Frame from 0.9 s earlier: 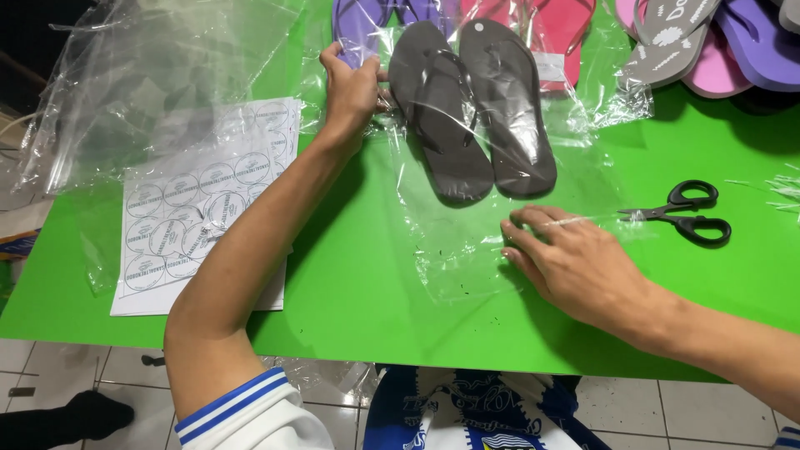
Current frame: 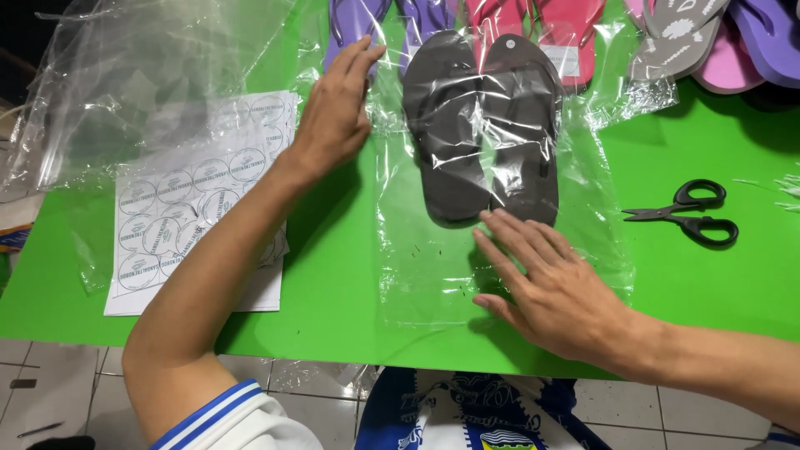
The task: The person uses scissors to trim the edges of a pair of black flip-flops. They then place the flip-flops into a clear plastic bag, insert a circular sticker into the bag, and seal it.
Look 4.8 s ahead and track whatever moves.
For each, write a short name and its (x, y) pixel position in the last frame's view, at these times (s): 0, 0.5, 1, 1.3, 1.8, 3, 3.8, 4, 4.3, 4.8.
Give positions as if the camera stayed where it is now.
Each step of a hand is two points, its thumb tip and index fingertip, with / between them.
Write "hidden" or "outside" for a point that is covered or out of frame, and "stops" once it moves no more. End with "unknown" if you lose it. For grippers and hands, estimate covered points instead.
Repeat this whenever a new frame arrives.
white square sticker with round logo: hidden hidden (241, 256) (235, 255) (299, 266) (501, 296) (531, 200) (531, 200) (515, 200) (515, 200)
left hand: (344, 103)/(382, 45) (389, 100)/(387, 68) (239, 224)/(231, 228) (258, 276)/(249, 240) (311, 283)/(316, 279) (485, 246)/(506, 230) (472, 237)/(490, 221) (469, 238)/(490, 221) (409, 271)/(442, 254) (375, 329)/(387, 286)
right hand: (479, 303)/(476, 233) (455, 359)/(426, 291) (494, 327)/(480, 289) (490, 331)/(475, 292) (500, 310)/(490, 269) (520, 303)/(514, 299) (508, 250)/(526, 198) (506, 255)/(529, 197) (546, 340)/(544, 289) (626, 326)/(610, 279)

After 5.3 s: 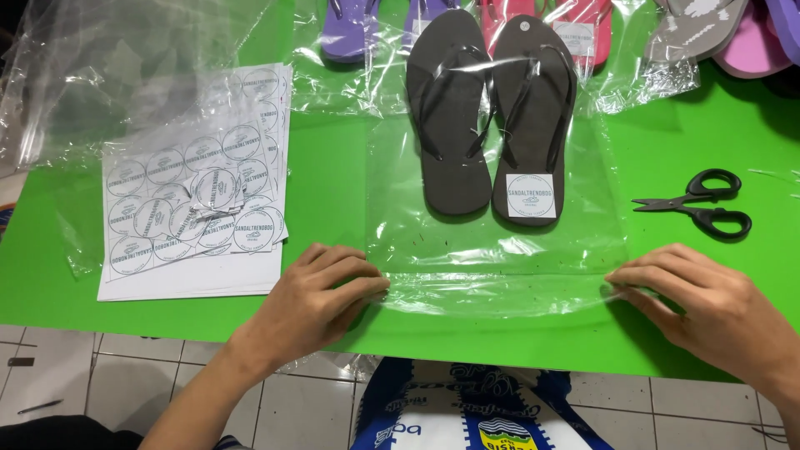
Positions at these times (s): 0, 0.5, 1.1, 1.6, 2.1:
left hand: (377, 298)/(385, 285) (369, 268)/(361, 222) (405, 280)/(444, 233) (403, 257)/(436, 239) (386, 140)/(393, 97)
right hand: (629, 312)/(616, 283) (622, 278)/(621, 248) (573, 284)/(558, 235) (609, 300)/(571, 255) (584, 134)/(577, 112)

